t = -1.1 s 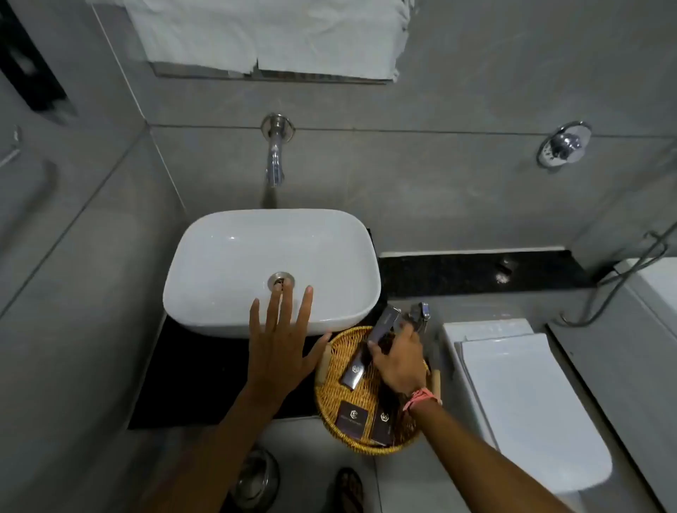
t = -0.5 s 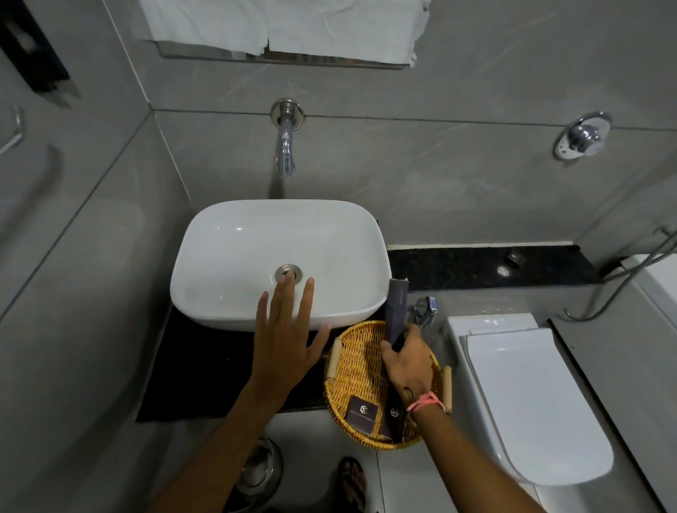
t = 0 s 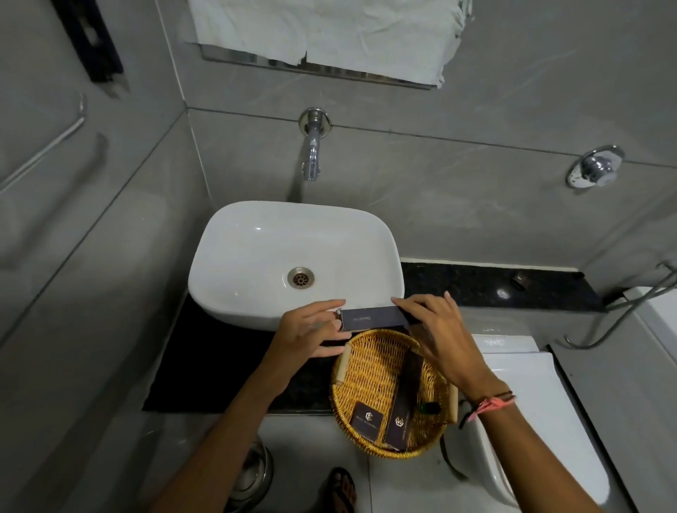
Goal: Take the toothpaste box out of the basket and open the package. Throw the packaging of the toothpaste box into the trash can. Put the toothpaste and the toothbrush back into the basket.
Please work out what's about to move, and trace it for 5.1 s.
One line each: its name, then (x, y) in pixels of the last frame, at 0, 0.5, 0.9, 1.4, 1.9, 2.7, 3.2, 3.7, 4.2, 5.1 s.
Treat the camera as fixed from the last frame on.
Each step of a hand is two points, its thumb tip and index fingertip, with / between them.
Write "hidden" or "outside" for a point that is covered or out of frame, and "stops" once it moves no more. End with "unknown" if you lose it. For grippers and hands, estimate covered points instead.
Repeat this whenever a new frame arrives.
long dark toothpaste box: (378, 317) (359, 308) (344, 297) (313, 314) (259, 353) (247, 472) (240, 474) stops
small toothpaste tube: hidden hidden hidden (254, 375) outside outside outside (200, 466) (286, 369) (371, 363)
white toothbrush: hidden hidden hidden hidden (174, 466) outside outside (269, 489) (368, 394) (404, 363)
left hand: (338, 325)/(347, 304) (317, 329)/(320, 308) (287, 327)/(299, 310) (249, 361)/(258, 353) outside/(155, 506) outside outside (221, 472)/(204, 448) (296, 376)/(288, 354) (381, 371)/(369, 359)
right hand: (411, 328)/(398, 297) (394, 306)/(372, 279) (377, 296)/(351, 271) (337, 314)/(307, 296) (296, 387)/(273, 358) (250, 502)/(250, 470) outside (294, 492)/(291, 500) (373, 396)/(370, 394) (393, 340)/(393, 345)

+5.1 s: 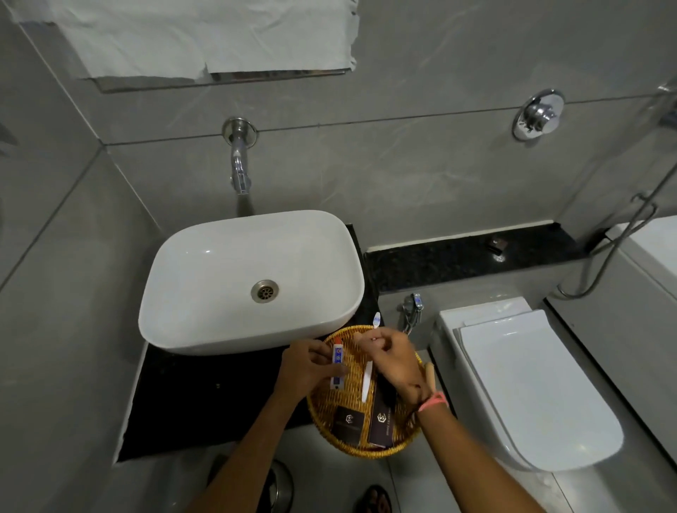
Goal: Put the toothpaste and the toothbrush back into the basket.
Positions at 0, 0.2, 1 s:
left hand: (348, 371)/(336, 361) (347, 372)/(339, 363) (279, 320)/(260, 295)
right hand: (354, 337)/(358, 342) (337, 350)/(338, 342) (324, 352)/(344, 336)

